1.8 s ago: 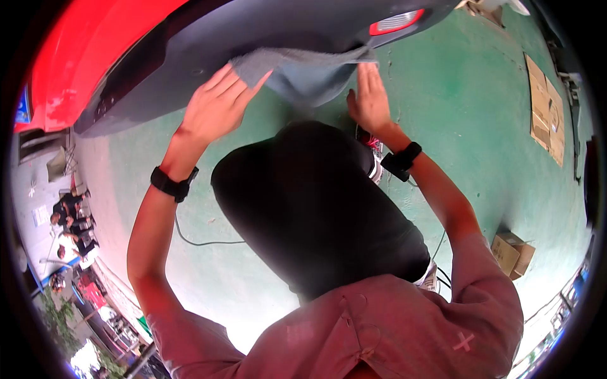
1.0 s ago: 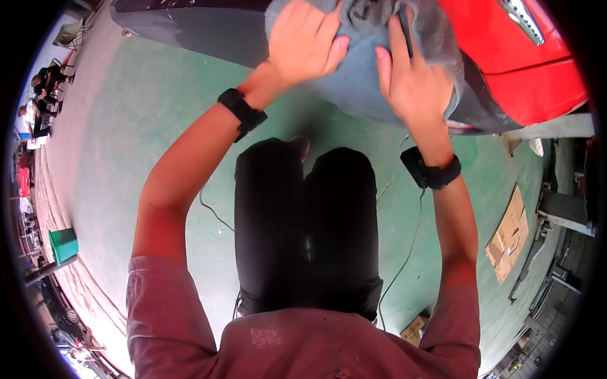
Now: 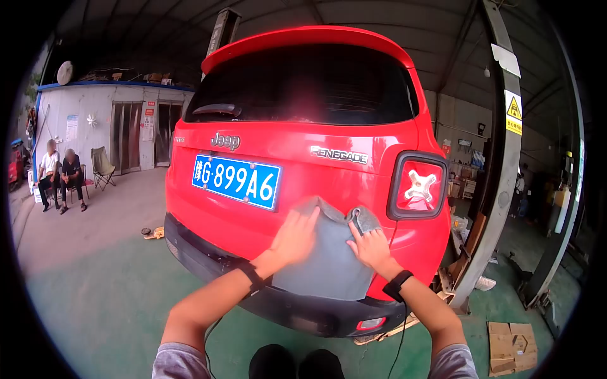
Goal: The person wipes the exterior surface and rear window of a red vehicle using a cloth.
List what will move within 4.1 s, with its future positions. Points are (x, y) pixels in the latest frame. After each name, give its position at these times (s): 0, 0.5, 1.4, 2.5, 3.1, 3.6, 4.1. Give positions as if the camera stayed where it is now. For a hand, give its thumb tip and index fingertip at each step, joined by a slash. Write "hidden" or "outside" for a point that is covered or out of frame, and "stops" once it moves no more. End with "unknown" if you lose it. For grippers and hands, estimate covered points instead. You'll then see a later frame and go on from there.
grey-blue cleaning cloth: (328, 254) (351, 164) (348, 169) (328, 153) (308, 156) (352, 153) (396, 170)
left hand: (311, 236)/(314, 209) (344, 129)/(333, 109) (333, 131)/(322, 116) (318, 108)/(310, 92) (291, 117)/(280, 101) (368, 120)/(355, 106) (406, 141)/(403, 123)
right hand: (349, 242)/(351, 221) (359, 129)/(368, 117) (356, 132)/(364, 117) (328, 114)/(332, 95) (316, 122)/(318, 106) (368, 115)/(365, 104) (409, 127)/(410, 123)

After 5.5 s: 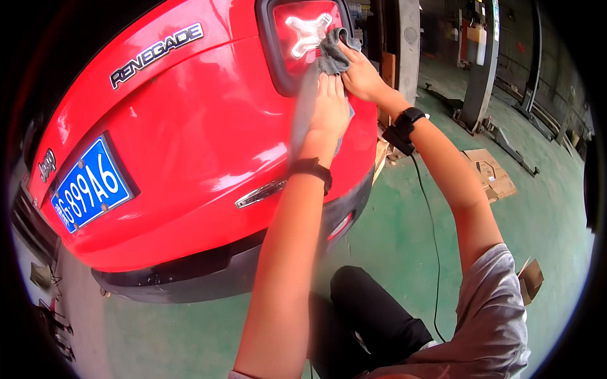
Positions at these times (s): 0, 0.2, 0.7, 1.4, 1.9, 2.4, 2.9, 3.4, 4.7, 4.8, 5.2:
grey-blue cleaning cloth: (322, 71) (325, 94) (320, 130) (220, 177) (228, 185) outside (166, 39) (124, 88) (140, 57) (130, 59) (79, 37)
left hand: (346, 98)/(336, 74) (350, 118)/(342, 95) (336, 158)/(333, 137) (183, 191)/(154, 167) (200, 199)/(182, 179) (88, 52)/(96, 22) (69, 73)/(88, 47) unknown
right hand: (342, 70)/(332, 51) (351, 91)/(338, 66) (351, 125)/(338, 97) (234, 136)/(233, 106) (261, 174)/(250, 155) outside (175, 25)/(183, 14) (141, 72)/(153, 41) (151, 70)/(162, 51) (146, 65)/(159, 47) (112, 16)/outside

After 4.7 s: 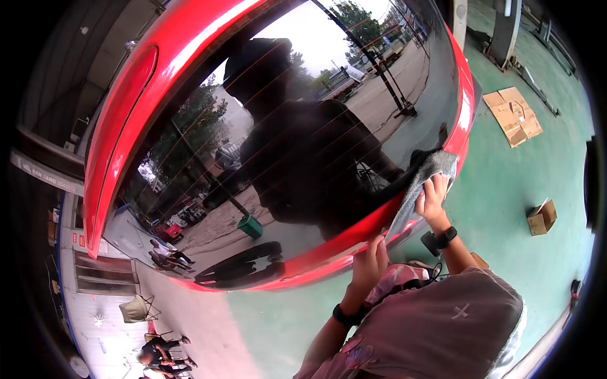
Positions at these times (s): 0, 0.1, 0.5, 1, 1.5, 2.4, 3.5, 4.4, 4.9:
grey-blue cleaning cloth: (415, 189) (413, 195) (377, 212) (340, 235) (280, 203) (357, 197) (272, 199) (172, 245) (140, 264)
left hand: (382, 244)/(380, 238) (381, 245)/(378, 237) (340, 237)/(323, 223) (280, 280)/(242, 248) (207, 173)/(156, 146) (348, 223)/(350, 189) (230, 181)/(169, 168) (147, 240)/(114, 230) (125, 256)/(104, 249)
right hand: (417, 191)/(422, 177) (417, 191)/(422, 178) (407, 182)/(410, 155) (378, 170)/(353, 138) (257, 147)/(210, 88) (371, 193)/(358, 162) (279, 153)/(233, 116) (161, 222)/(130, 209) (134, 256)/(113, 247)

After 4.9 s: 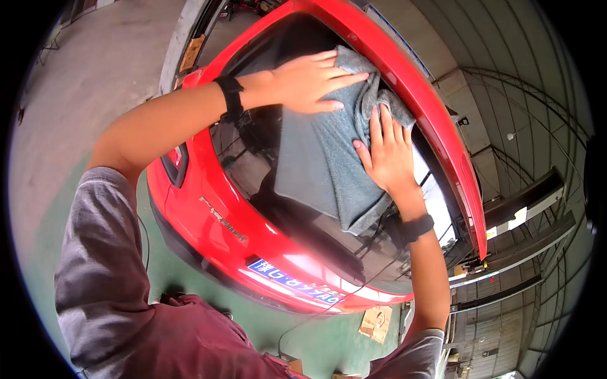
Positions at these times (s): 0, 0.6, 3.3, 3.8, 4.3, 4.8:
grey-blue cleaning cloth: (334, 142) (273, 98) (311, 202) (322, 201) (347, 229) (371, 266)
left hand: (338, 105)/(366, 75) (274, 37)/(273, 21) (338, 174)/(339, 147) (327, 193)/(333, 173) (346, 232)/(362, 218) (374, 266)/(393, 260)
right hand: (357, 142)/(376, 108) (284, 58)/(299, 32) (370, 139)/(381, 118) (360, 159)/(372, 132) (382, 227)/(396, 209) (368, 278)/(371, 281)

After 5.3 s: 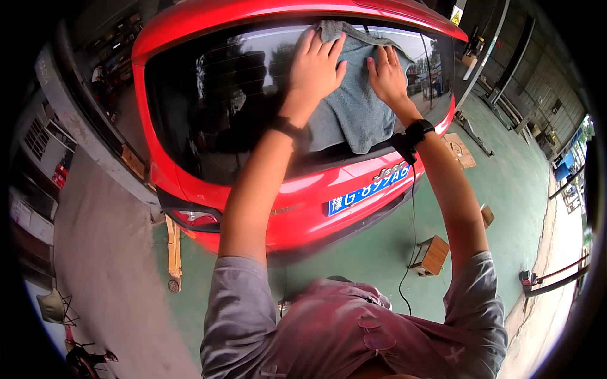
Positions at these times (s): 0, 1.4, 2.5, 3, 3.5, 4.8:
grey-blue cleaning cloth: (353, 90) (273, 170) (363, 166) (336, 174) (289, 194) (286, 211)
left hand: (346, 63)/(345, 35) (265, 198)/(250, 183) (341, 169)/(350, 154) (310, 182)/(319, 164) (264, 210)/(257, 200) (284, 219)/(274, 207)
right hand: (368, 60)/(380, 46) (271, 182)/(258, 165) (374, 159)/(375, 146) (350, 168)/(352, 152) (293, 207)/(287, 187) (299, 221)/(287, 209)

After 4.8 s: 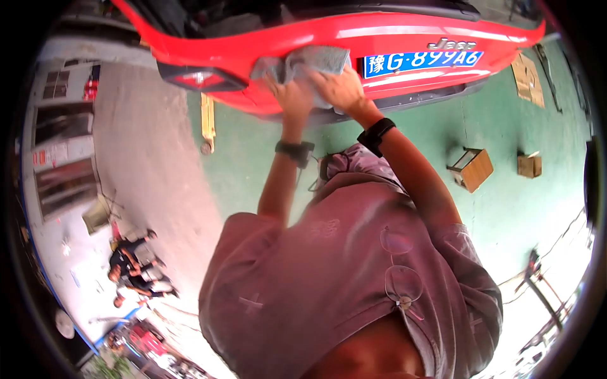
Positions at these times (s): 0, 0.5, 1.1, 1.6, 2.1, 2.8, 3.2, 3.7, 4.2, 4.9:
grey-blue cleaning cloth: (302, 66) (296, 76) (446, 107) (549, 208) (562, 188) (556, 87) (559, 96) (582, 138) (586, 177) (558, 216)
left hand: (300, 75)/(287, 61) (271, 40)/(255, 39) (440, 113)/(442, 100) (545, 211)/(546, 208) (561, 190)/(564, 188) (553, 92)/(555, 83) (556, 98)/(557, 87) (581, 145)/(584, 137) (584, 185)/(588, 181) (556, 228)/(558, 223)
right hand: (316, 80)/(300, 64) (298, 58)/(287, 38) (451, 124)/(455, 113) (542, 211)/(548, 210) (558, 192)/(562, 191) (559, 95)/(560, 87) (561, 98)/(561, 88) (579, 142)/(582, 135) (582, 179)/(586, 172) (552, 218)/(560, 211)

